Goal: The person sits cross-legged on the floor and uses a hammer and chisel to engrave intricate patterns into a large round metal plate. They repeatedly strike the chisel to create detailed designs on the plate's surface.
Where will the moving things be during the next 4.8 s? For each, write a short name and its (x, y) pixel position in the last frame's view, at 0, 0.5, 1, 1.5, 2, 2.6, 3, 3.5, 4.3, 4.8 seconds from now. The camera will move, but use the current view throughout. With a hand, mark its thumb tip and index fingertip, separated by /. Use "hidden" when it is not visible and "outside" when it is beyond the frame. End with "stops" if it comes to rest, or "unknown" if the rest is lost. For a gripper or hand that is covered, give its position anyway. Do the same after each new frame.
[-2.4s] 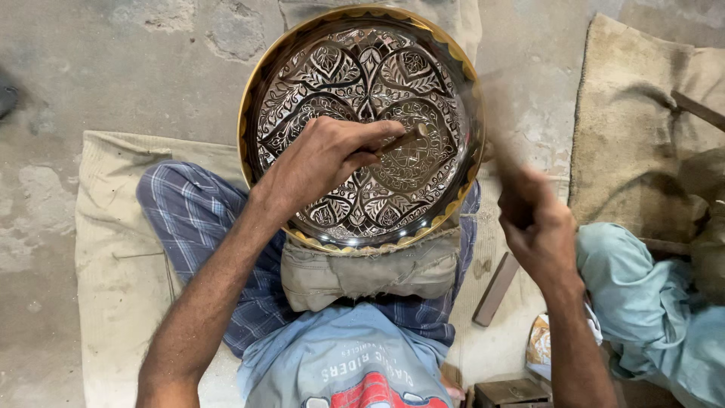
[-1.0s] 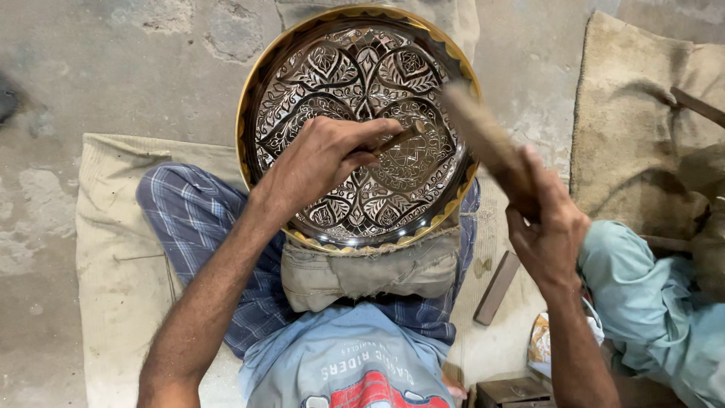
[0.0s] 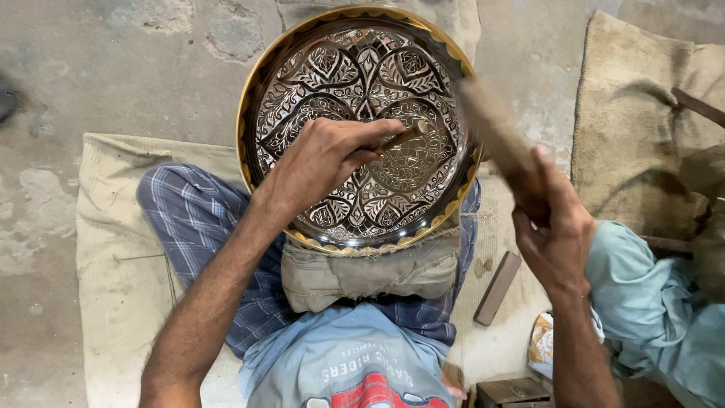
wooden striking stick: (505, 151) (487, 157) (541, 146) (478, 160) (595, 206) (507, 144) (489, 154) (522, 147) (481, 163) (487, 166)
right hand: (526, 205)/(546, 149) (520, 220)/(527, 159) (515, 202)/(559, 155) (521, 221)/(523, 163) (484, 244)/(534, 201) (493, 211)/(527, 171) (517, 212)/(535, 162) (517, 209)/(553, 153) (516, 218)/(520, 166) (514, 213)/(518, 166)

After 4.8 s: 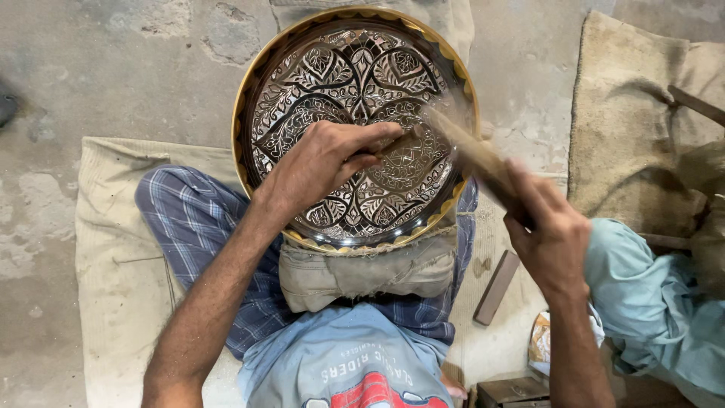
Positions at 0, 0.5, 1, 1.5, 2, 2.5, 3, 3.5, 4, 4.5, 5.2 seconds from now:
wooden striking stick: (483, 165) (514, 154) (529, 154) (526, 152) (526, 153) (475, 174) (490, 180) (525, 183) (474, 138) (470, 77) (446, 54)
small metal chisel: (397, 143) (399, 142) (400, 141) (400, 141) (400, 144) (399, 145) (401, 145) (377, 122) (372, 111) stops
left hand: (376, 166)/(400, 133) (378, 164)/(404, 128) (379, 164)/(402, 128) (377, 164)/(402, 129) (377, 166)/(402, 133) (376, 163)/(405, 133) (376, 161)/(405, 135) (368, 140)/(381, 104) (367, 139)/(370, 100) (367, 137)/(369, 96) (367, 138)/(366, 102)
right hand: (510, 212)/(513, 165) (510, 209)/(530, 169) (511, 205)/(547, 165) (512, 205)/(540, 166) (510, 210)/(552, 165) (501, 228)/(511, 178) (497, 231)/(525, 183) (486, 229)/(509, 206) (449, 229)/(461, 193) (484, 160)/(516, 121) (480, 121)/(503, 76)

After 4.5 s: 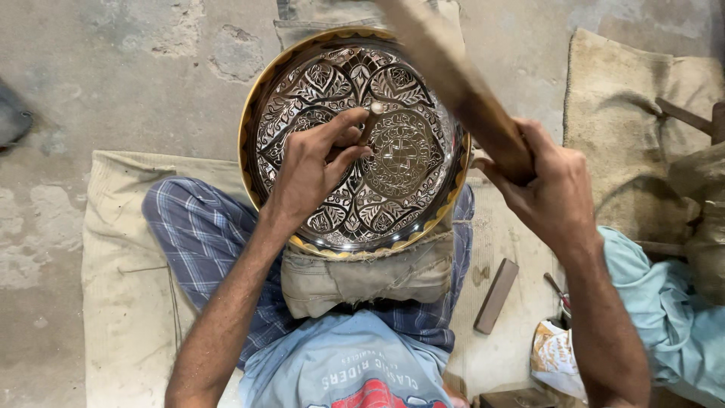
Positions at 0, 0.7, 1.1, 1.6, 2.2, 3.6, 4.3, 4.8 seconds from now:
wooden striking stick: (462, 91) (438, 70) (407, 100) (414, 82) (408, 94) (439, 64) (454, 104) (476, 83)
right hand: (479, 168)/(508, 130) (473, 130)/(492, 88) (483, 147)/(479, 108) (484, 145)/(484, 112) (493, 143)/(485, 107) (489, 133)/(500, 91) (475, 176)/(501, 132) (499, 150)/(521, 98)

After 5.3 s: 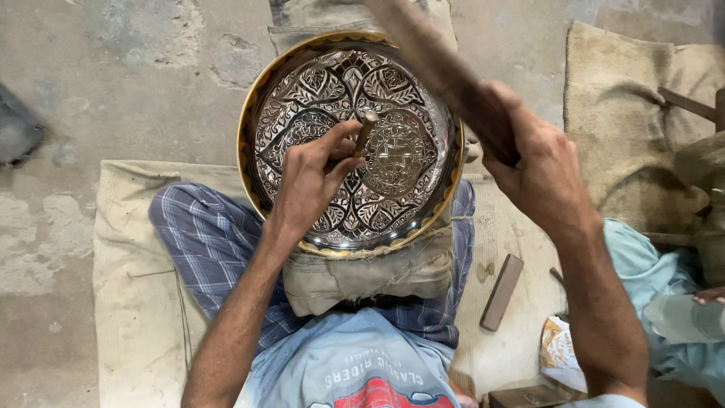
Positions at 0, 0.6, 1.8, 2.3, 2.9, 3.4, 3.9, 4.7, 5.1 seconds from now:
wooden striking stick: (451, 79) (455, 127) (470, 181) (491, 186) (455, 162) (442, 129) (470, 91) (462, 128) (449, 91)
small metal chisel: (364, 135) (368, 138) (395, 170) (393, 172) (366, 146) (359, 133) stops
left hand: (362, 159)/(364, 126) (362, 161)/(366, 127) (359, 175)/(397, 163) (363, 176)/(396, 166) (357, 166)/(368, 135) (364, 158)/(360, 120) (362, 159)/(363, 123) (358, 154)/(361, 126) (357, 155)/(356, 122)
right hand: (488, 149)/(492, 83) (491, 156)/(480, 112) (473, 225)/(491, 199) (474, 226)/(494, 202) (495, 197)/(495, 167) (477, 181)/(478, 128) (500, 165)/(513, 103) (491, 157)/(467, 110) (497, 154)/(489, 89)

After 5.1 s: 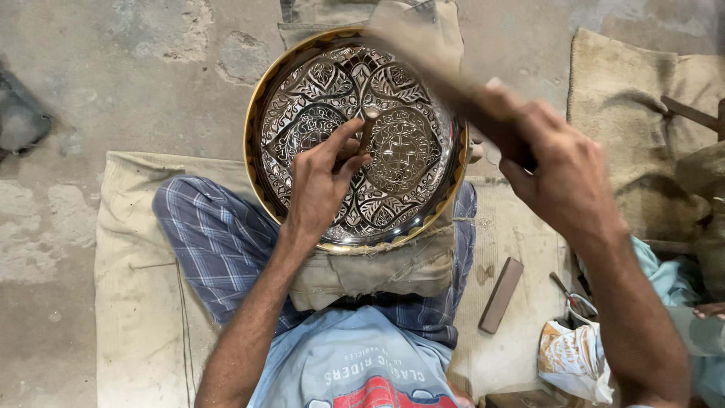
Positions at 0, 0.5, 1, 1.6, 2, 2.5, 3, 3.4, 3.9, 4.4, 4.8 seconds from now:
wooden striking stick: (459, 93) (465, 110) (472, 126) (474, 126) (475, 127) (490, 124) (467, 168) (505, 173) (484, 218) (466, 217) (468, 217)
small metal chisel: (366, 134) (361, 133) (348, 144) (343, 148) (344, 147) (391, 146) (390, 156) (351, 148) hidden hidden hidden
left hand: (364, 155)/(365, 122) (358, 154)/(360, 122) (358, 160)/(349, 133) (362, 163)/(338, 131) (361, 162)/(336, 130) (376, 165)/(395, 133) (378, 172)/(403, 146) (367, 155)/(360, 129) (360, 192)/(358, 180) (301, 89)/(288, 64) (354, 139)/(346, 105)
right hand: (505, 157)/(499, 93) (505, 153)/(482, 99) (493, 133)/(452, 102) (501, 132)/(456, 97) (504, 135)/(457, 103) (504, 181)/(528, 126) (498, 204)/(501, 168) (508, 219)/(530, 176) (464, 243)/(480, 218) (451, 239)/(465, 215) (451, 240)/(466, 213)

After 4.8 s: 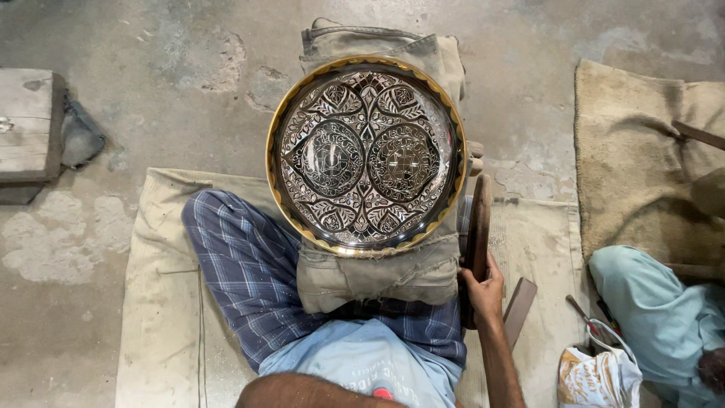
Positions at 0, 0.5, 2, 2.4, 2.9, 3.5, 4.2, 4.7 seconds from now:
wooden striking stick: (477, 247) (474, 249) (480, 100) (462, 74) (454, 86) (464, 66) (489, 112) (471, 123)
small metal chisel: hidden hidden (373, 121) (373, 124) (375, 123) (375, 122) (390, 125) (401, 132)
left hand: (338, 146)/(337, 126) (451, 350)/(456, 324) (376, 145)/(371, 108) (377, 146)/(372, 112) (377, 146)/(375, 112) (375, 144)/(375, 112) (382, 144)/(393, 111) (386, 155)/(403, 123)
right hand: (461, 270)/(476, 244) (460, 272)/(477, 246) (484, 177)/(512, 125) (507, 142)/(511, 74) (498, 138)/(484, 75) (510, 134)/(501, 81) (508, 166)/(519, 113) (499, 170)/(512, 127)

